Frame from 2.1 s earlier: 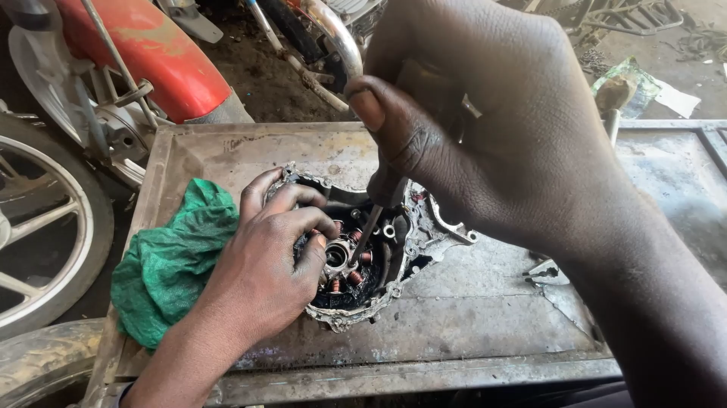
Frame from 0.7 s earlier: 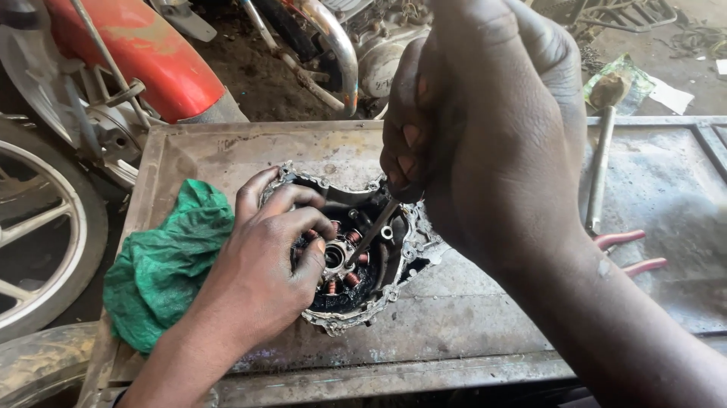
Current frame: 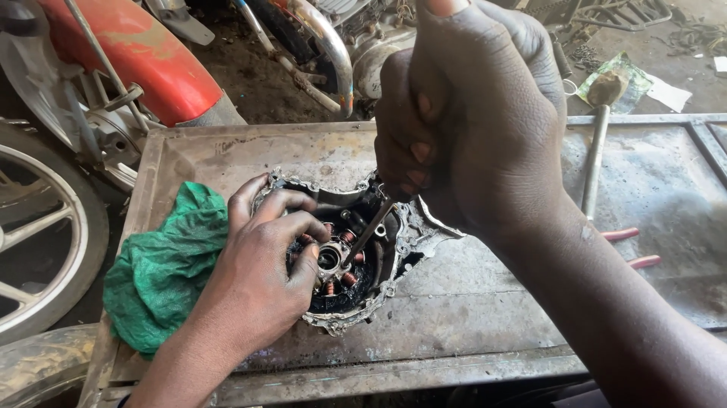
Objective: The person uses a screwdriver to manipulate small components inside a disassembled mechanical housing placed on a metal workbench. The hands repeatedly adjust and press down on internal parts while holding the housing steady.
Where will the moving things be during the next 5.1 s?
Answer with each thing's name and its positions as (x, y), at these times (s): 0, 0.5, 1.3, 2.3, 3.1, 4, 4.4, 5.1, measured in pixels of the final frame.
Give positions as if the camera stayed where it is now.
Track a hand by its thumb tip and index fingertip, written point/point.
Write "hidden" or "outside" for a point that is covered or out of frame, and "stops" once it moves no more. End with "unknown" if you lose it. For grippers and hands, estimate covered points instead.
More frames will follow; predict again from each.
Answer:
dark-handled screwdriver: (401, 184) (404, 186) (397, 177) (397, 196) (416, 204) (402, 180) (409, 179) (406, 190)
left hand: (307, 248)/(326, 247) (307, 251)/(327, 247) (318, 241)/(332, 239) (295, 233)/(260, 195) (295, 243)/(257, 197) (314, 263)/(350, 245) stops
right hand: (431, 2)/(449, 109) outside/(449, 119) outside/(401, 94) (420, 24)/(446, 144) (462, 73)/(488, 154) (393, 58)/(400, 62) (398, 94)/(393, 83) (437, 12)/(426, 120)

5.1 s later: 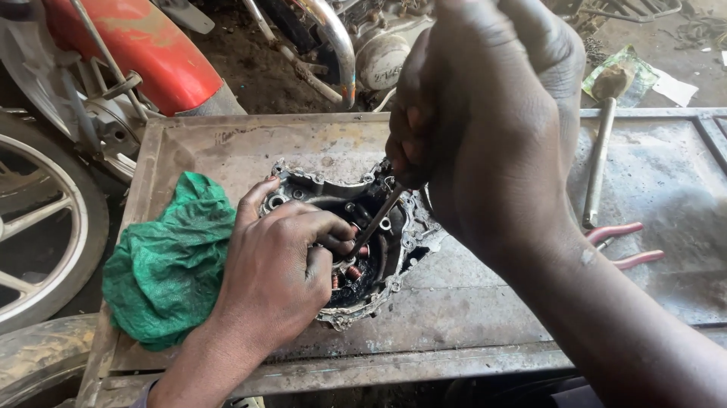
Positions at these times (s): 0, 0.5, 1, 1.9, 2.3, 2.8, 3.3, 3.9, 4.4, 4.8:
dark-handled screwdriver: (410, 176) (414, 177) (409, 169) (420, 184) (407, 161) (392, 156) (389, 162) (394, 157) (397, 153) (388, 148)
left hand: (314, 253)/(350, 241) (305, 246)/(349, 241) (308, 227)/(347, 213) (282, 195)/(287, 161) (284, 195)/(283, 163) (283, 196)/(283, 164) (284, 195)/(279, 161) (296, 197)/(261, 152) (361, 233)/(365, 209) (364, 242)/(363, 214)
right hand: outside/(432, 104) (501, 29)/(442, 68) (499, 54)/(441, 67) (509, 37)/(459, 102) (448, 15)/(428, 59) (384, 61)/(392, 53) (381, 60)/(382, 58) (380, 63)/(391, 60) (410, 66)/(374, 78) (343, 65)/(394, 105)

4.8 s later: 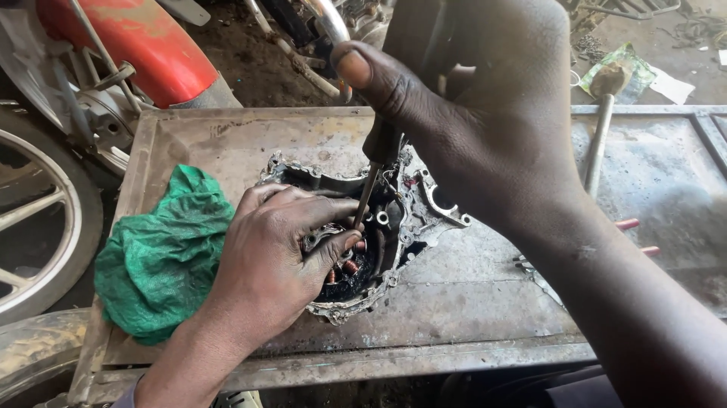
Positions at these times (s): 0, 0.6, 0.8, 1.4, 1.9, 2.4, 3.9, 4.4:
dark-handled screwdriver: (384, 138) (389, 142) (383, 140) (388, 140) (389, 133) (401, 134) (413, 143) (433, 162)
left hand: (360, 235)/(360, 208) (365, 241)/(357, 215) (364, 240)/(355, 216) (364, 240)/(355, 217) (362, 240)/(354, 217) (361, 238)/(352, 222) (362, 243)/(355, 227) (338, 223)/(363, 213)
right hand: (338, 51)/(390, 94) (361, 64)/(377, 38) (365, 58)/(375, 31) (369, 73)/(361, 29) (365, 81)/(340, 22) (427, 56)/(359, 2) (395, 9)/(399, 51) outside/(467, 95)

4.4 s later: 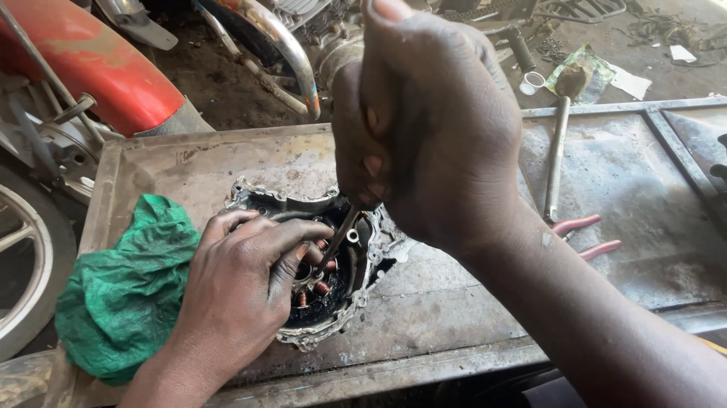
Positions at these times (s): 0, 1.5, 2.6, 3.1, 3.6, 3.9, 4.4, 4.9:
dark-handled screwdriver: (363, 190) (349, 213) (337, 206) (358, 203) (339, 207) (335, 215) (333, 189) (340, 211)
right hand: (388, 19)/(392, 124) (321, 90)/(377, 159) (375, 8)/(344, 129) (439, 48)/(369, 88) (353, 22)/(337, 84) (370, 62)/(328, 105) (362, 26)/(309, 69) (375, 50)/(350, 173)

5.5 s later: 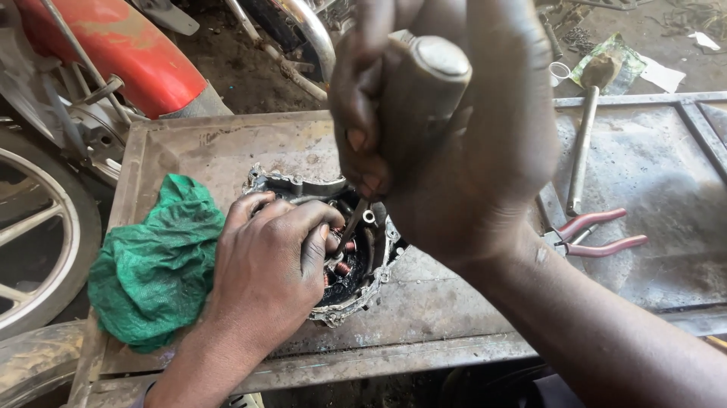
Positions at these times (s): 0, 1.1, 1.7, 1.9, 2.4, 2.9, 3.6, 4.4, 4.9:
dark-handled screwdriver: (376, 176) (385, 156) (378, 148) (382, 149) (387, 156) (400, 164) (365, 151) (357, 162) (363, 166)
left hand: (324, 232)/(343, 226) (347, 246)/(347, 232) (345, 242)/(343, 226) (322, 231)/(344, 221) (319, 227)/(341, 225) (314, 226)/(336, 229) (316, 229)/(339, 229) stops
right hand: (427, 18)/(373, 68) outside/(387, 30) outside/(348, 37) outside/(365, 44) outside/(401, 50) outside/(419, 47) (363, 13)/(381, 50) (310, 74)/(347, 70) (324, 106)/(353, 85)

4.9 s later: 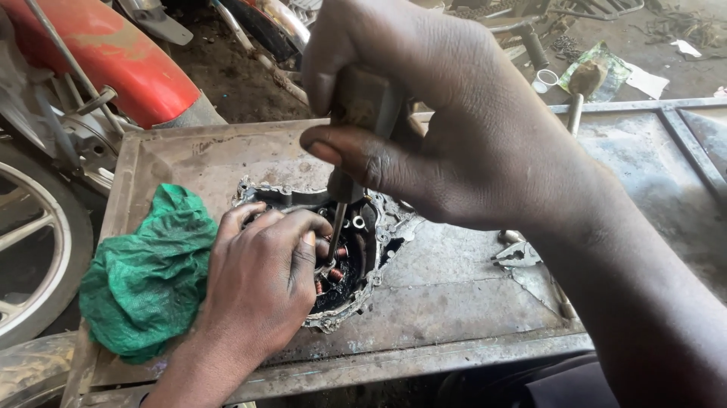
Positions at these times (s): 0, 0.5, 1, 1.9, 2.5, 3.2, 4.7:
dark-handled screwdriver: (346, 178) (341, 176) (339, 183) (335, 185) (344, 180) (340, 180) (332, 188)
left hand: (308, 240)/(329, 236) (306, 241)/(329, 236) (308, 242)/(331, 234) (256, 195)/(269, 191) (250, 196)/(262, 221) (249, 194)/(262, 216) (259, 194)/(268, 213)
right hand: (308, 120)/(335, 101) (285, 85)/(334, 92) (316, 100)/(348, 113) (275, 105)/(315, 110) (276, 136)/(311, 123) (301, 110)/(354, 88) (306, 130)/(346, 15)

